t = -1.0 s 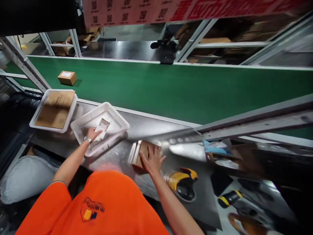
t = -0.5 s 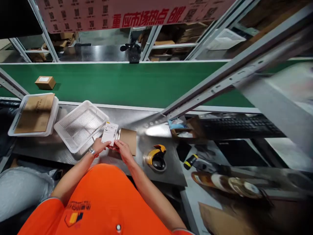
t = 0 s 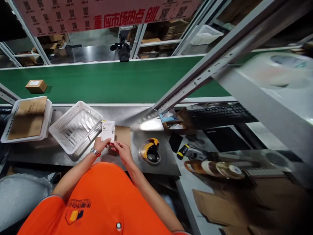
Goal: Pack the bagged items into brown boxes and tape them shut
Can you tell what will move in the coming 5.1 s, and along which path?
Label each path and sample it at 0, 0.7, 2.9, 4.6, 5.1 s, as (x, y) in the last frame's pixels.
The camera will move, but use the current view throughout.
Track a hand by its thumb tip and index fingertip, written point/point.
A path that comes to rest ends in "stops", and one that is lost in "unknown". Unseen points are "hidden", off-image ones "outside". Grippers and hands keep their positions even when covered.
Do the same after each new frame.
small sealed brown box: (122, 137) (122, 137) (116, 137) (118, 81) (118, 81)
white shipping label: (108, 131) (117, 140) (113, 133) (118, 78) (118, 78)
white perforated plastic basket: (76, 127) (76, 127) (76, 127) hidden outside
left hand: (110, 139)/(110, 139) (114, 143)/(114, 146) (126, 139)/(125, 130) unknown
right hand: (113, 142)/(112, 143) (113, 142)/(112, 144) (214, 188)/(226, 187) (115, 169)/(117, 166) (129, 225)/(127, 225)

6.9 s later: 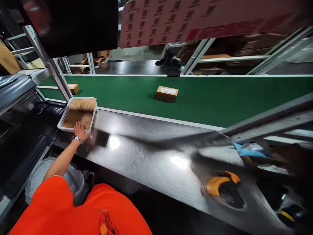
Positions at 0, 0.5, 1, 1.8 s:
folding brown cardboard box: (80, 113) (101, 101) (160, 156) (160, 156)
left hand: (90, 131)/(84, 123) (97, 116)/(98, 115) (130, 134)/(127, 134) (151, 149)/(145, 142)

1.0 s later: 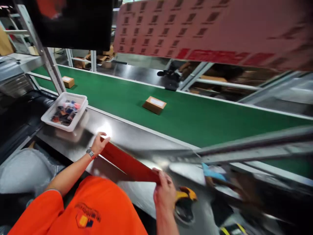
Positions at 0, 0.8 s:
left hand: (109, 138)/(106, 136) (123, 155)/(121, 148)

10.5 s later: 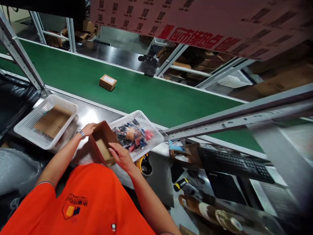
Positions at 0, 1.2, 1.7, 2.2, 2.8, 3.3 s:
bunch of mixed-color bagged items: (131, 135) (135, 136) (144, 132) (105, 144) stops
right hand: (112, 148)/(109, 144) (136, 137)/(136, 130) (144, 134)/(147, 127) (105, 156)/(101, 137) (127, 146)/(131, 130) (121, 135)/(120, 128)

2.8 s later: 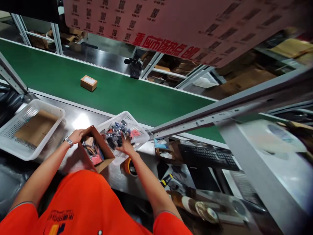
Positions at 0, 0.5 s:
bunch of dark bagged items: (115, 138) (112, 132)
right hand: (115, 148)/(119, 131) (109, 137)/(108, 130)

